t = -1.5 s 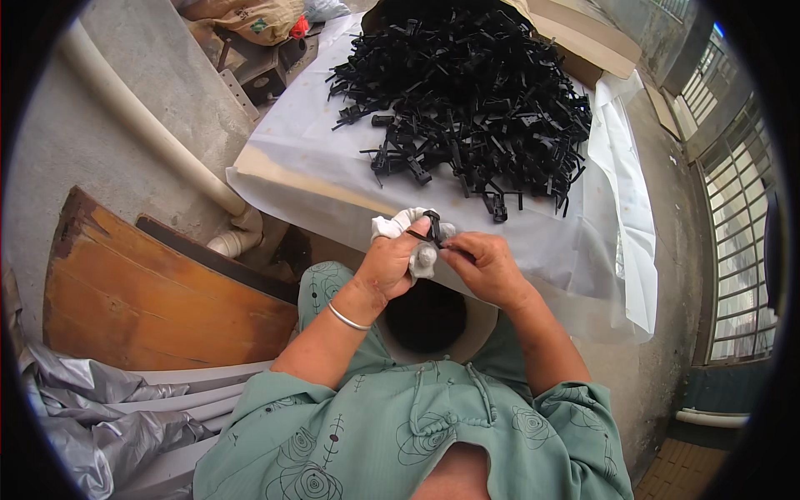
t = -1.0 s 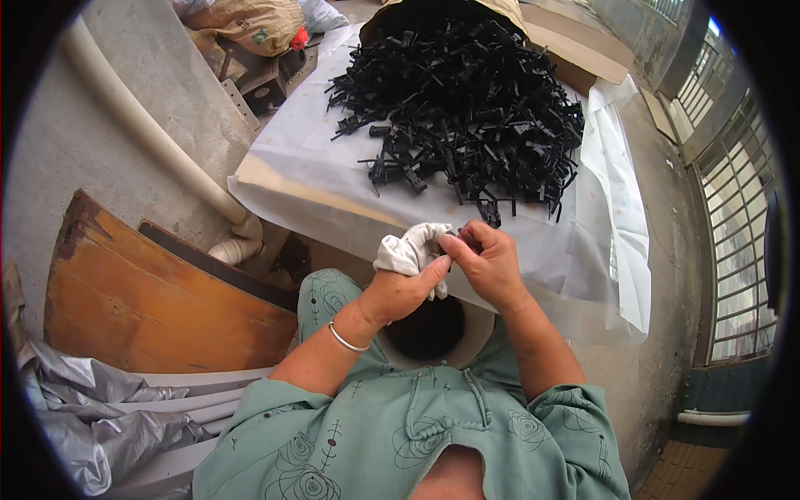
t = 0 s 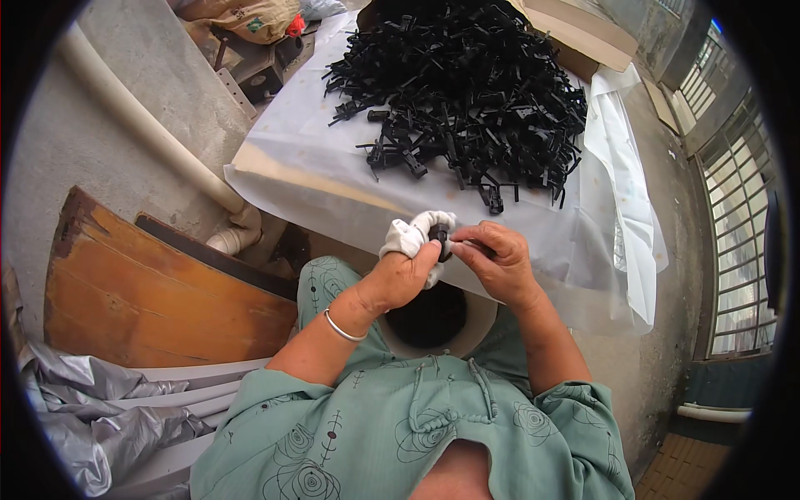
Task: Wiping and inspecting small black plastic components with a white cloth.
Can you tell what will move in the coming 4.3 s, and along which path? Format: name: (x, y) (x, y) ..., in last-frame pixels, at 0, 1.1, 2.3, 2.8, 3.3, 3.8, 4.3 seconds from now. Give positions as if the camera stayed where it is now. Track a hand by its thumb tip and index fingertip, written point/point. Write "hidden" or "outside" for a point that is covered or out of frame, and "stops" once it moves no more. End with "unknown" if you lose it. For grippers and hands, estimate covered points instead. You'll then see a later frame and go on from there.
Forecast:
black plastic component: (492, 200) (492, 200) (497, 244) (462, 236) (451, 238) (443, 238) (444, 239)
left hand: (436, 241)/(446, 217) (446, 251)/(455, 232) (453, 241)/(466, 223) (455, 238)/(461, 225) (451, 248)/(452, 224) (445, 246)/(445, 222) (443, 250)/(455, 224)
right hand: (453, 244)/(457, 237) (454, 245)/(462, 258) (506, 246)/(520, 241) (448, 265)/(460, 253) (456, 238)/(463, 252) (448, 236)/(448, 251) (454, 248)/(460, 241)

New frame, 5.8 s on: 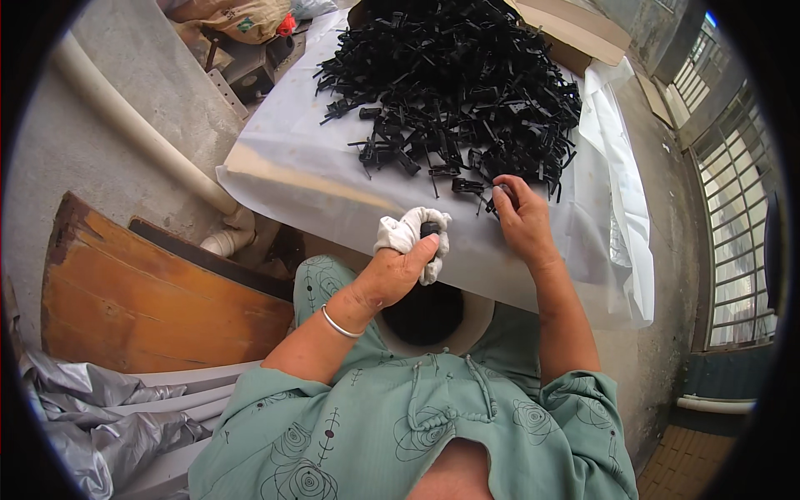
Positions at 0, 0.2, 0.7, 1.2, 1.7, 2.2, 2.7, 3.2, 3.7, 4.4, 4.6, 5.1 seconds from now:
white cloth: (406, 232) (412, 239) (418, 235) (404, 236) (404, 238) (416, 239) (415, 247) (408, 221) (404, 225) (407, 235) (413, 243) (396, 224)
black plastic component: (500, 197) (505, 203) (455, 241) (446, 229) (438, 232) (445, 238) (442, 245) hidden hidden hidden hidden hidden
black plastic component: (468, 186) (468, 186) (468, 186) (468, 186) (468, 186) (468, 186) (468, 186) (445, 204) (449, 228) (445, 230) (446, 236) (425, 221)
left hand: (437, 241)/(447, 224) (442, 246)/(452, 227) (447, 230)/(456, 227) (445, 242)/(447, 221) (443, 241)/(442, 210) (447, 251)/(457, 226) (441, 258)/(446, 236) (443, 217)/(437, 192) (442, 232)/(447, 212) (448, 246)/(451, 222) (446, 245)/(448, 221) (431, 230)/(428, 206)
right hand: (497, 189)/(495, 182) (511, 187)/(505, 183) (461, 237)/(460, 222) (459, 232)/(463, 240) (454, 239)/(453, 250) (455, 242)/(461, 244) (450, 241)/(456, 252) (472, 223)/(470, 217) (462, 248)/(464, 238) (454, 234)/(457, 251) (451, 234)/(449, 251) (450, 244)/(452, 239)

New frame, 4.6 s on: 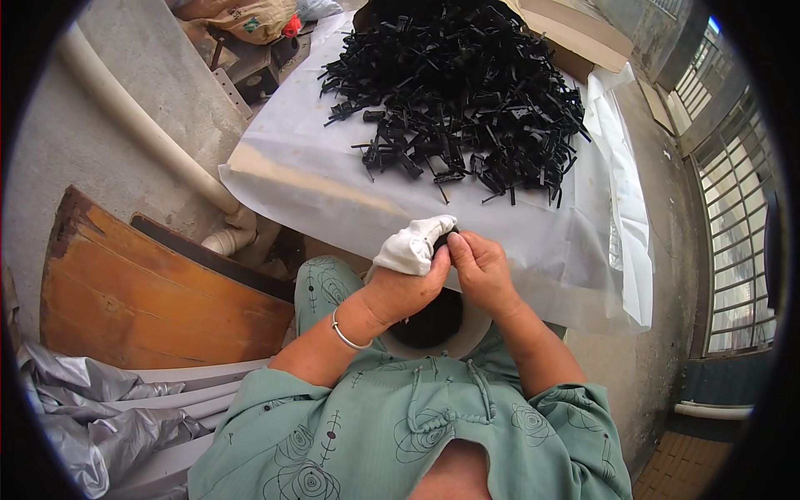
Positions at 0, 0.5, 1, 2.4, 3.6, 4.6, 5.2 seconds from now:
white cloth: (411, 245) (394, 226) (405, 235) (408, 220) (393, 218) (416, 244) (424, 222)
black plastic component: (444, 239) (424, 223) (431, 233) hidden hidden hidden hidden
black plastic component: (449, 176) (449, 176) (449, 176) (445, 218) (419, 214) (442, 239) hidden
left hand: (444, 248)/(446, 223) (429, 233)/(427, 209) (437, 247)/(447, 228) (442, 229)/(444, 207) (424, 221)/(426, 195) (442, 255)/(447, 236) (458, 220)/(461, 198)
right hand: (449, 236)/(446, 253) (448, 246)/(450, 242) (449, 239)/(455, 240) (447, 231)/(457, 229) (453, 244)/(452, 233) (443, 245)/(447, 260) (497, 213)/(496, 204)

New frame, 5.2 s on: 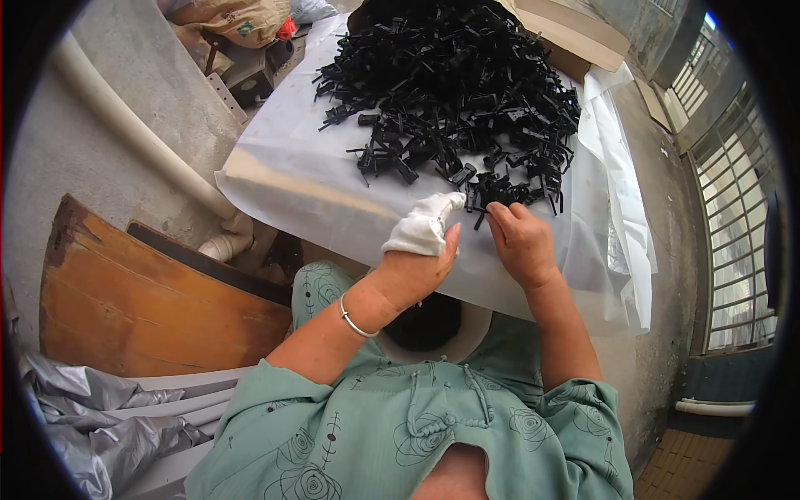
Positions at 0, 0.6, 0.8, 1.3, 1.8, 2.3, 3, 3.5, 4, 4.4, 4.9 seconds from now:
white cloth: (421, 226) (413, 231) (408, 232) (404, 241) (402, 229) (411, 242) (399, 237) (407, 235) (406, 242) (397, 231) (411, 239)
black plastic component: (481, 207) (455, 239) (449, 233) (436, 234) (427, 229) (436, 235) hidden hidden hidden hidden hidden
black plastic component: (462, 175) (462, 175) (462, 175) (462, 175) (462, 175) (462, 175) (427, 208) (458, 228) (439, 234) (430, 229) (441, 237)
left hand: (455, 224)/(458, 203) (455, 244)/(463, 221) (449, 243)/(452, 219) (440, 243)/(437, 219) (430, 234)/(436, 209) (437, 246)/(441, 225) (415, 218)/(425, 214) (447, 246)/(451, 224) (439, 245)/(442, 220) (434, 239)/(432, 213) (438, 252)/(451, 232)
right hand: (494, 216)/(493, 207) (459, 220)/(469, 232) (455, 224)/(465, 237) (443, 231)/(442, 250) (447, 249)/(449, 247) (438, 236)/(448, 254) (451, 238)/(455, 233) (449, 224)/(461, 236) (443, 230)/(439, 250) (449, 233)/(446, 240) (448, 237)/(453, 235)

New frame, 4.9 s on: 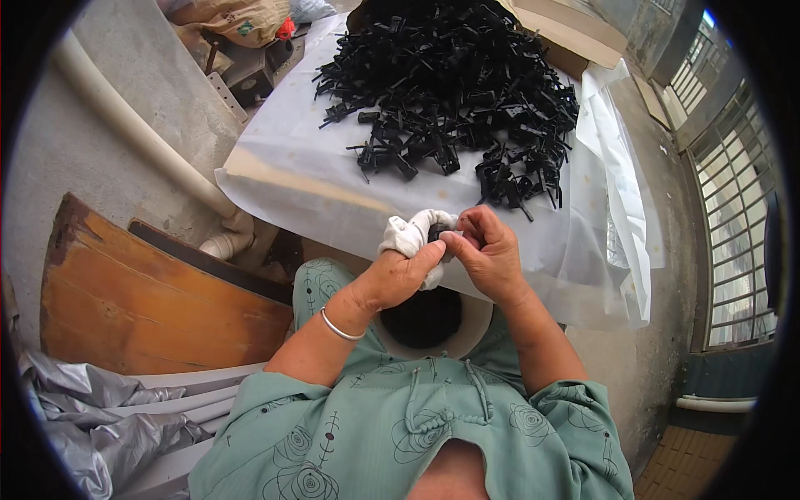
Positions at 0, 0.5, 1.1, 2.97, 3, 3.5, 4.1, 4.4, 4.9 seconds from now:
white cloth: (410, 235) (405, 240) (402, 247) (403, 261) (406, 261) (403, 263) (390, 243) (409, 262) (410, 268)
black plastic component: hidden hidden hidden (451, 255) (453, 256) (445, 253) (419, 237) (442, 258) (438, 260)
left hand: (436, 247)/(450, 228) (430, 247)/(441, 229) (431, 255)/(433, 235) (445, 262)/(449, 243) (448, 264)/(452, 244) (444, 266)/(444, 241) (427, 248)/(431, 220) (445, 276)/(458, 244) (436, 273)/(443, 248)
right hand: (446, 233)/(452, 230) (440, 235)/(441, 254) (444, 238)/(450, 246) (448, 295)/(465, 274) (449, 285)/(469, 270) (452, 256)/(459, 266) (452, 272)/(452, 267) (450, 265)/(458, 271) (442, 262)/(449, 275)

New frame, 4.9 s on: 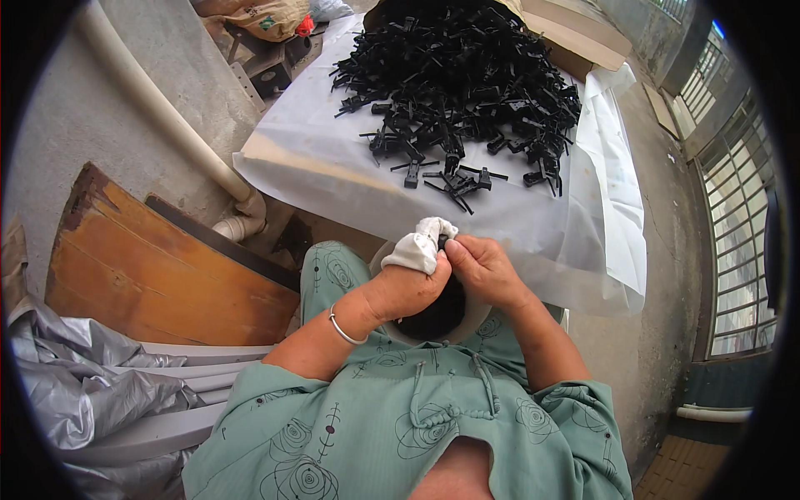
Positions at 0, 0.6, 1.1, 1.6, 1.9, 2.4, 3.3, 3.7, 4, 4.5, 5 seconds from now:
white cloth: (416, 247) (416, 211) (411, 221) (413, 233) (405, 214) (418, 227) (406, 231) (413, 227) (409, 229) (405, 218) (414, 225)
black plastic component: (462, 189) (450, 210) (452, 217) (444, 227) (430, 210) (443, 228) hidden hidden hidden hidden hidden
black plastic component: hidden (453, 184) (453, 184) (453, 184) (453, 184) (453, 184) (439, 197) (451, 220) (446, 223) (436, 212) (440, 225)
left hand: (441, 253)/(449, 230) (451, 214)/(451, 190) (454, 230)/(455, 209) (448, 233)/(449, 214) (439, 221)/(443, 200) (448, 238)/(458, 219) (422, 222)/(433, 223) (446, 229)/(450, 214) (446, 235)/(448, 214) (441, 222)/(441, 195) (444, 237)/(454, 218)
right hand: (448, 243)/(454, 257) (460, 237)/(468, 237) (459, 220)/(462, 236) (451, 225)/(448, 241) (460, 241)/(462, 233) (453, 234)/(460, 245) (458, 225)/(463, 221) (447, 232)/(462, 230) (452, 224)/(460, 239) (459, 235)/(460, 242) (452, 235)/(457, 241)

